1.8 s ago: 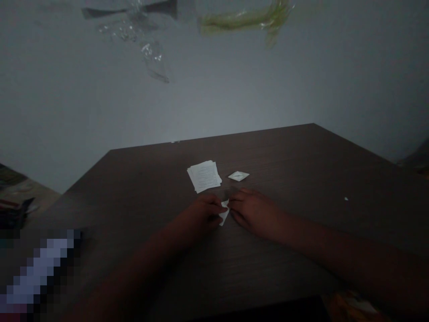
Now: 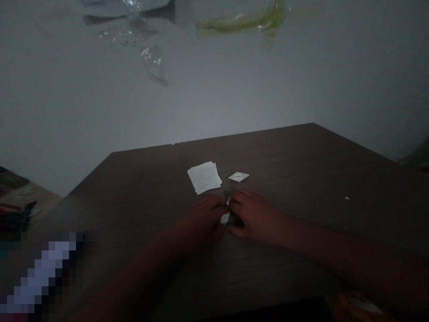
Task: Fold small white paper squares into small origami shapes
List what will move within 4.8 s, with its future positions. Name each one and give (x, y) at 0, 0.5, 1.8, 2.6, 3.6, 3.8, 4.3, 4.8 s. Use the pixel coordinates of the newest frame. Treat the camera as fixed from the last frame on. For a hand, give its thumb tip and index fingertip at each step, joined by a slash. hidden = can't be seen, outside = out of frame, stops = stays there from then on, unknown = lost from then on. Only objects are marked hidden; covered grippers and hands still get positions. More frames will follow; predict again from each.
left hand: (219, 227)/(233, 219) (217, 223)/(229, 218) (218, 224)/(225, 228) (226, 224)/(224, 223) (224, 215)/(225, 220) (226, 216)/(225, 220) (224, 214)/(225, 220) (222, 223)/(225, 218)

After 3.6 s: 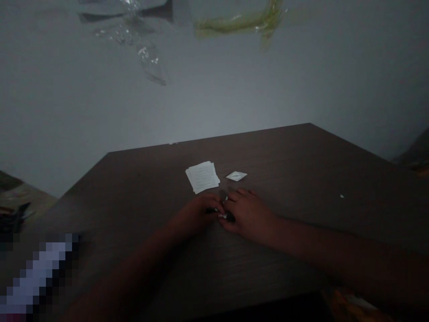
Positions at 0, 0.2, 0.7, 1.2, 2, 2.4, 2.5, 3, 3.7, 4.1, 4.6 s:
left hand: (222, 214)/(223, 219) (224, 216)/(223, 219) (222, 213)/(223, 219) (220, 222)/(224, 217) (210, 215)/(225, 213) (209, 212)/(221, 216) (212, 214)/(219, 216) (219, 215)/(223, 213) stops
right hand: (217, 219)/(221, 212) (219, 223)/(220, 213) (219, 218)/(220, 211) (221, 221)/(221, 212) (225, 210)/(224, 207) (228, 213)/(223, 209) (229, 213)/(223, 211) (227, 218)/(222, 218) (229, 218)/(226, 217) (227, 213)/(227, 217) (231, 212)/(228, 218)

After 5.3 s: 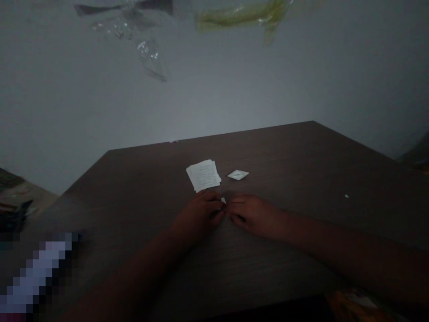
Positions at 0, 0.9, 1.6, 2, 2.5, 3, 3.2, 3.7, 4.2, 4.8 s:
right hand: (229, 216)/(224, 222) (230, 215)/(226, 221) (228, 213)/(226, 217) (227, 210)/(227, 212) (228, 214)/(230, 212) (227, 213)/(230, 214) (228, 214)/(231, 213) (227, 215)/(231, 214) (228, 215)/(230, 213) (226, 209)/(230, 210)

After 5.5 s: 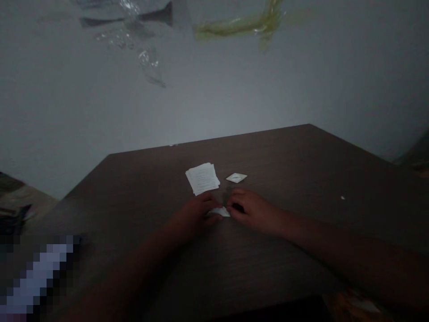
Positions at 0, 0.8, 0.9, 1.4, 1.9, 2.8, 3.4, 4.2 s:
small white paper origami piece: (222, 211) (226, 211) (226, 211) (225, 211) (229, 210) (225, 212) (229, 204) (233, 210)
left hand: (219, 217)/(226, 214) (225, 213)/(230, 212) (225, 213)/(230, 213) (227, 216)/(228, 205) (228, 214)/(227, 204) (231, 218)/(229, 204) (227, 216)/(230, 202) (225, 217)/(235, 204)
right hand: (225, 210)/(230, 215) (224, 209)/(223, 209) (224, 209)/(224, 209) (225, 209)/(222, 207) (228, 206)/(221, 200) (221, 210)/(219, 201) (229, 207)/(223, 202) (229, 210)/(225, 199)

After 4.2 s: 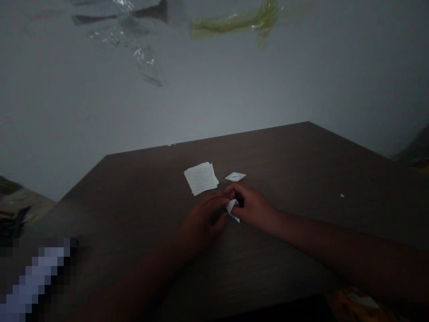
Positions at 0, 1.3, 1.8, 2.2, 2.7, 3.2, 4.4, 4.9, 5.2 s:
small white paper origami piece: (232, 209) (225, 211) (225, 213) (224, 214) (224, 212) (224, 208) (225, 207) stops
left hand: (224, 216)/(234, 203) (218, 212)/(225, 206) (217, 215)/(226, 210) (214, 217)/(226, 217) (214, 221)/(227, 221) (216, 217)/(224, 217) (219, 224)/(227, 215) (221, 226)/(230, 213) (222, 228)/(232, 214)
right hand: (228, 209)/(224, 199) (224, 207)/(224, 208) (227, 210)/(225, 213) (232, 215)/(225, 221) (233, 219)/(229, 222) (230, 214)/(227, 218) unknown

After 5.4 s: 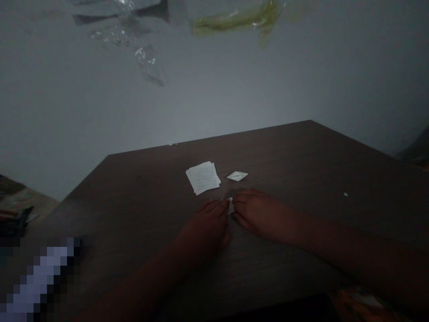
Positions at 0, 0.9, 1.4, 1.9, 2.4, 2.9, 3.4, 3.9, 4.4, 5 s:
left hand: (224, 227)/(233, 213) (227, 230)/(235, 216) (232, 235)/(234, 211) (228, 229)/(234, 204) (225, 212)/(225, 193) (222, 213)/(224, 194) (224, 216)/(226, 195) (225, 220)/(229, 199) (222, 227)/(230, 207) (219, 214)/(228, 207)

